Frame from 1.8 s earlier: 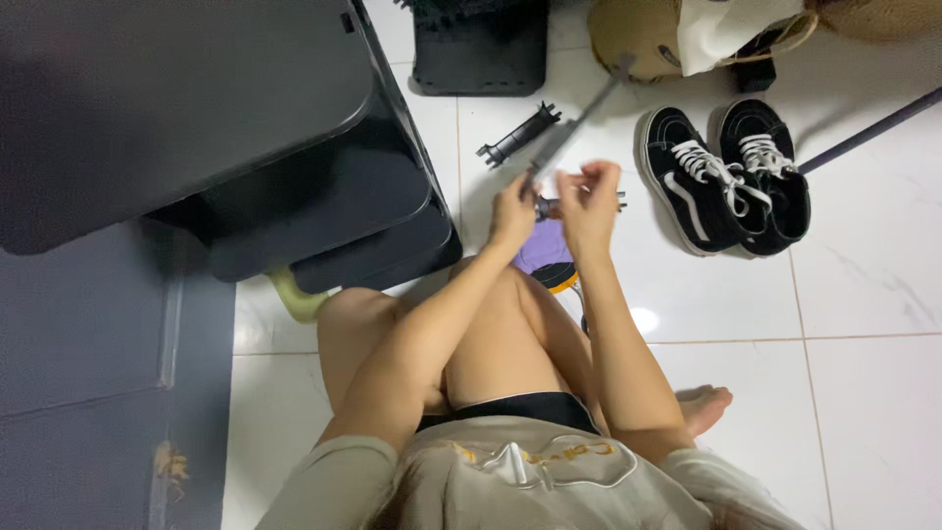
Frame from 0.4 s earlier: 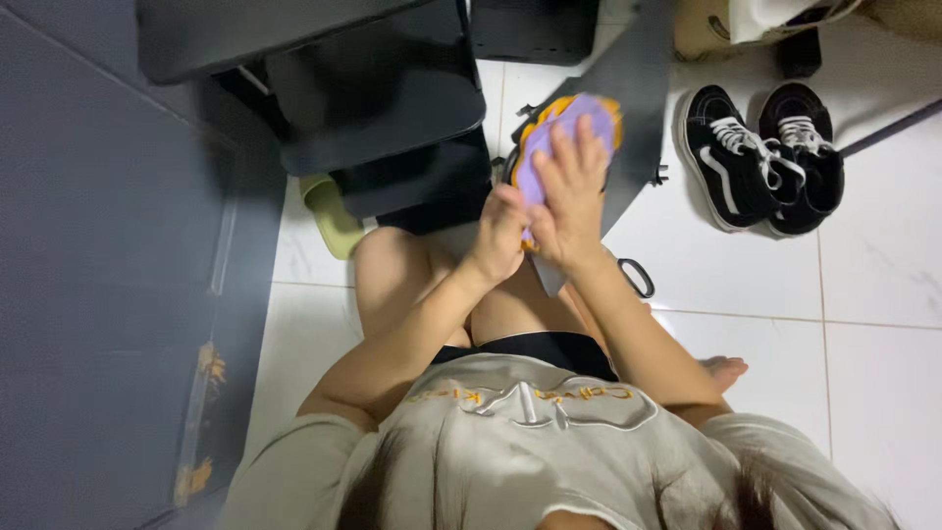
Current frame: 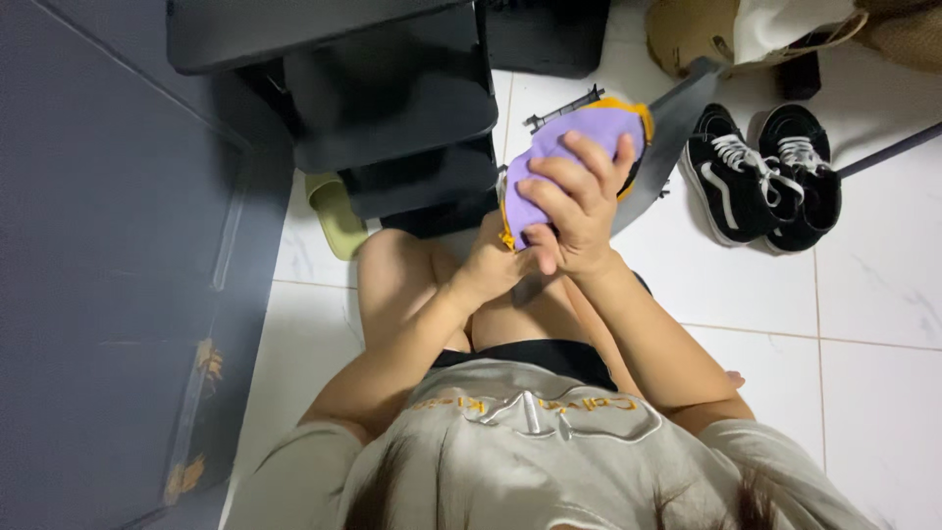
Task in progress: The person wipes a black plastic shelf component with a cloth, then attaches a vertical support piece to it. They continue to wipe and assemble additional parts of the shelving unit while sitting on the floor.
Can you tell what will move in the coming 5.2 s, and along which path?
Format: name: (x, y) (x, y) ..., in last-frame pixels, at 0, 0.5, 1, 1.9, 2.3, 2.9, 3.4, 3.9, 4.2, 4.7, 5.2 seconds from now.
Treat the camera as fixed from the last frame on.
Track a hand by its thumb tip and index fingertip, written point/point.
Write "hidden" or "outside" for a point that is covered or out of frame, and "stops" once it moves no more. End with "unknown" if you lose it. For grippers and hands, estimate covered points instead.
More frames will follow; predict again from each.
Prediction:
black plastic shelf panel: (640, 162) (609, 201) (553, 166) (558, 124) (539, 208) (641, 220) (570, 178) (604, 208) (585, 211) (565, 209) (555, 176)
purple and orange cloth: (571, 165) (570, 173) (632, 122) (577, 217) (635, 192) (621, 288) (609, 165) (541, 138) (546, 186) (597, 130) (609, 183)
left hand: (558, 266)/(546, 244) (496, 222)/(523, 190) (446, 212)/(506, 177) (394, 170)/(456, 116) (421, 159)/(477, 144) (528, 202)/(518, 180) (532, 192)/(500, 139) (516, 214)/(500, 139) (508, 218)/(487, 143) (512, 217)/(480, 155) (490, 190)/(464, 138)
right hand: (525, 229)/(527, 185) (528, 214)/(546, 169) (636, 110)/(669, 72) (546, 256)/(556, 206) (635, 168)/(638, 158) (657, 211)/(635, 211) (635, 168)/(648, 137) (520, 154)/(509, 121) (507, 232)/(498, 205) (575, 139)/(576, 93) (576, 191)/(605, 147)

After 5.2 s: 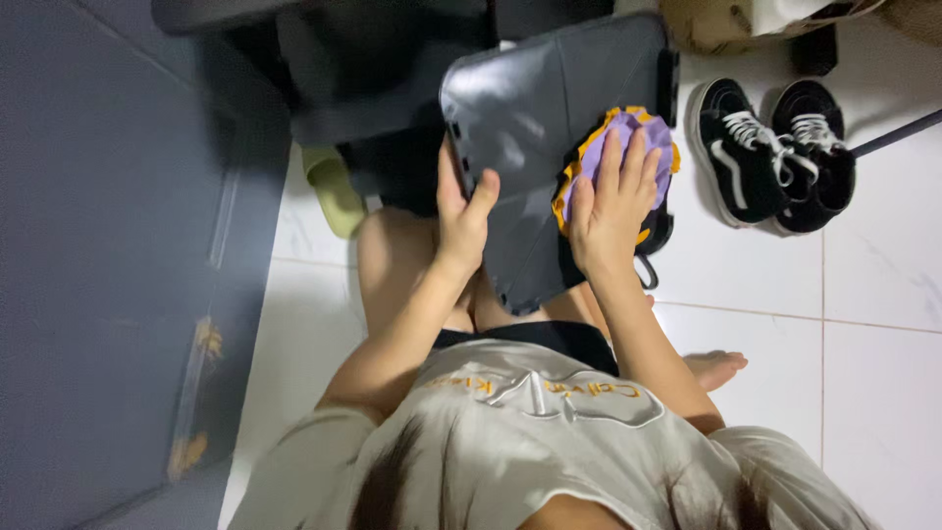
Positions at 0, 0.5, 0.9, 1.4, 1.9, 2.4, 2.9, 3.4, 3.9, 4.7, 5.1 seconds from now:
black plastic shelf panel: (559, 162) (564, 141) (581, 138) (583, 130) (579, 157) (553, 160) (503, 167) (539, 176) (572, 259) (558, 252) (555, 242)
purple and orange cloth: (615, 169) (551, 217) (547, 215) (540, 221) (558, 275) (596, 205) (556, 239) (666, 194) (668, 141) (590, 169) (609, 176)
left hand: (493, 175)/(465, 121) (472, 141)/(445, 98) (474, 124)/(459, 88) (488, 125)/(434, 81) (511, 137)/(462, 93) (501, 167)/(449, 124) (446, 196)/(385, 160) (435, 233)/(400, 208) (519, 234)/(516, 190) (505, 237)/(518, 182) (500, 235)/(511, 179)
right hand: (580, 178)/(610, 132) (551, 276)/(519, 272) (539, 285)/(513, 279) (512, 258)/(498, 247) (552, 297)/(538, 287) (585, 206)/(590, 183) (567, 240)/(576, 213) (680, 178)/(711, 161) (662, 140)/(679, 114) (589, 150)/(607, 147) (617, 149)/(629, 141)

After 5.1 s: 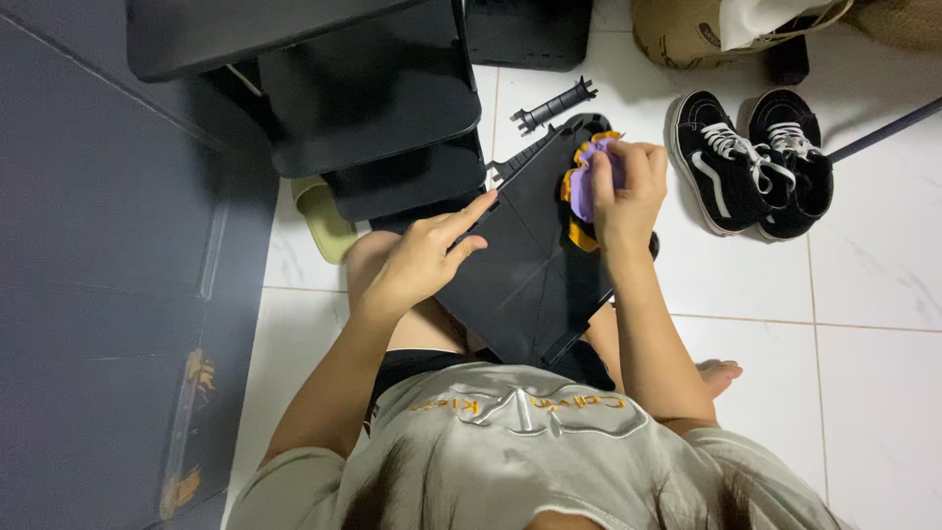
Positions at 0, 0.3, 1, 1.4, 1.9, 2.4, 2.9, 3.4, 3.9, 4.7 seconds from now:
black plastic shelf panel: (545, 250) (542, 254) (552, 275) (552, 270) (552, 270) (552, 270) (552, 270) (552, 270) (557, 256) (558, 257)
purple and orange cloth: (592, 184) (564, 187) (506, 254) (347, 139) (376, 52) (436, 21) (370, 80) (643, 171) (625, 203) (619, 197)
left hand: (488, 246)/(495, 191) (488, 246)/(496, 192) (480, 262)/(470, 227) (449, 211)/(413, 162) (397, 148)/(391, 124) (424, 157)/(417, 128) (426, 158)/(419, 147) (428, 177)/(431, 170) (498, 265)/(503, 245) (495, 273)/(505, 250)
right hand: (598, 158)/(609, 149) (577, 149)/(584, 133) (552, 216)/(555, 193) (452, 92)/(461, 74) (394, 54)/(401, 18) outside (376, 108)/(360, 62) (640, 161)/(641, 152) (610, 188)/(616, 180) (555, 163)/(548, 152)

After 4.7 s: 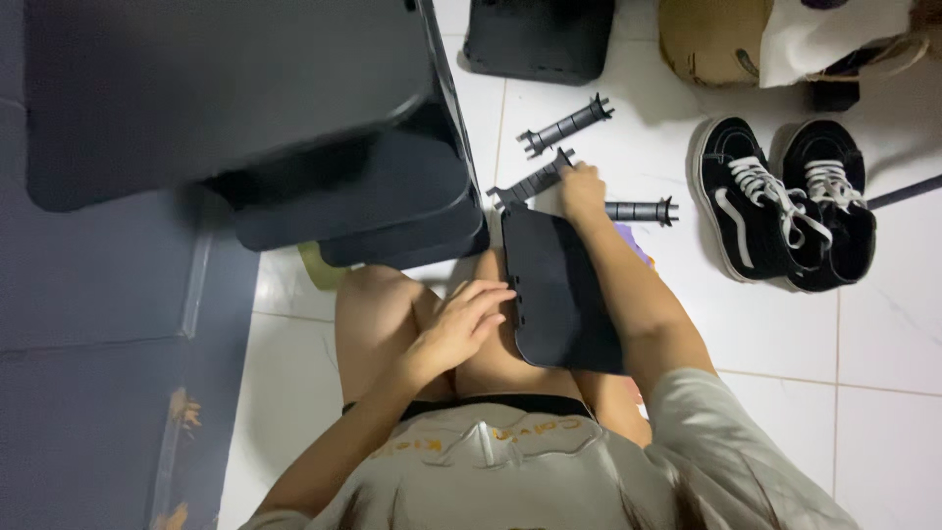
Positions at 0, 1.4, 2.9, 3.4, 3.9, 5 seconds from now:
black plastic shelf panel: (567, 291) (592, 292) stops
black plastic support post: (633, 212) (641, 112) hidden outside hidden (552, 207)
black tiered shelving unit: (302, 140) (386, 106) (365, 182) stops
left hand: (499, 318)/(510, 295) (525, 58)/(518, 49) (411, 189)/(412, 181) (517, 3)/outside (591, 222)/(584, 161) (539, 176)/(584, 181)
right hand: (568, 187)/(560, 175) (670, 83)/(684, 88) unknown

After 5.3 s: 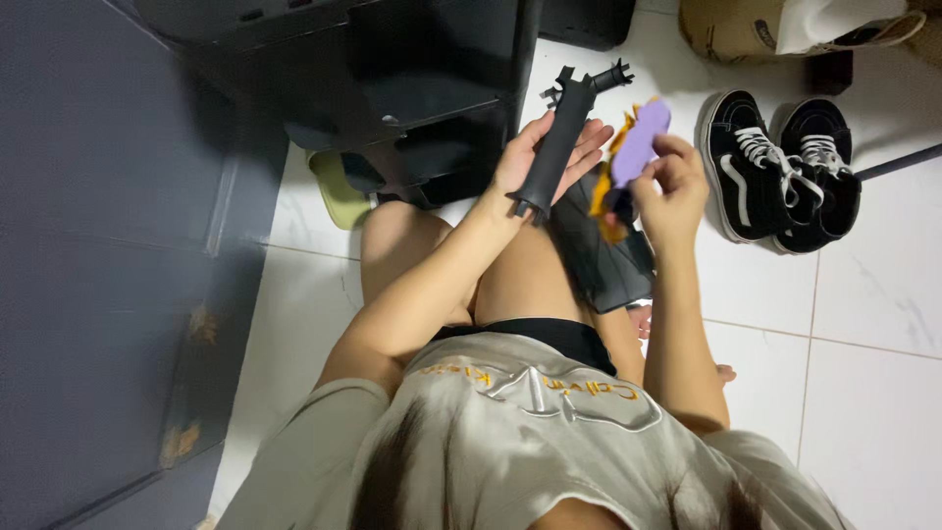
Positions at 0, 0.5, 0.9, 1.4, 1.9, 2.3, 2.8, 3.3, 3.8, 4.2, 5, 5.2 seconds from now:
purple and orange cloth: (630, 162) (583, 112) (555, 150) (616, 126) (697, 96) (703, 104) (543, 190) (578, 185) (621, 133) (622, 129) (651, 215) (651, 215)
black plastic support post: (556, 144) (562, 194) (575, 63) (564, 251) (638, 113) (572, 136) (556, 132) (556, 136) (563, 165) (565, 154) (634, 28) (604, 18)
left hand: (549, 112)/(589, 118) (560, 125)/(596, 117) (556, 152)/(585, 125) (580, 171)/(605, 125) (604, 204)/(605, 145) (568, 167)/(575, 119) (539, 130)/(554, 87) (543, 145)/(557, 104) (563, 182)/(565, 129) (566, 190)/(563, 122) (544, 97)/(520, 41) (409, 68)/(316, 44)
right hand: (638, 179)/(642, 180) (590, 118)/(595, 75) (556, 164)/(574, 101) (595, 147)/(645, 104) (695, 77)/(704, 62) (691, 95)/(740, 62) (546, 233)/(533, 212) (552, 167)/(573, 153) (598, 107)/(623, 102) (620, 121)/(639, 112) (622, 37)/(615, 6) outside

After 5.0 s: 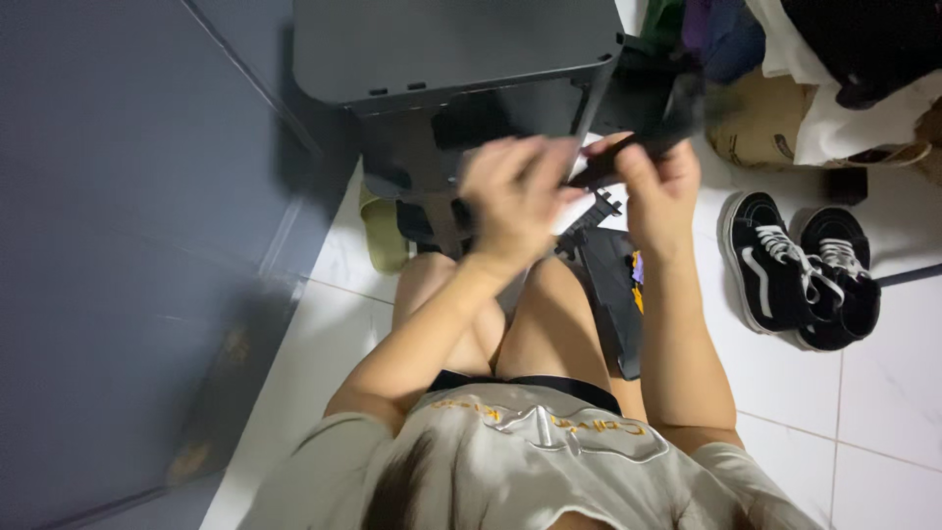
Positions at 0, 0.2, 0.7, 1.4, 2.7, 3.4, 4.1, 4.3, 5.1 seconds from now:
black plastic shelf panel: (612, 297) (612, 297) (612, 297) (612, 297) (612, 297) (612, 297) (636, 297) (643, 286) (641, 237)
black plastic support post: (640, 143) (617, 132) (559, 164) (639, 44) (623, 62) (601, 99) (495, 140) (497, 138) (429, 64)
black tiered shelving unit: (464, 110) (464, 110) (454, 109) (418, 124) (418, 124) (418, 124) (418, 124) (497, 165) (497, 98)
left hand: (565, 190)/(549, 149) (456, 158)/(389, 138) (401, 147)/(340, 99) (473, 94)/(450, 28) (611, 108)/(638, 82) (592, 162)/(591, 133) (532, 254)/(486, 222) (518, 218)/(472, 189) (459, 132)/(417, 68)
right hand: (629, 151)/(624, 129) (622, 119)/(604, 100) (549, 179)/(545, 155) (617, 55)/outside (546, 137)/(551, 109) (534, 188)/(545, 139) (596, 307)/(614, 296) (617, 293)/(623, 289) (618, 280)/(616, 259)

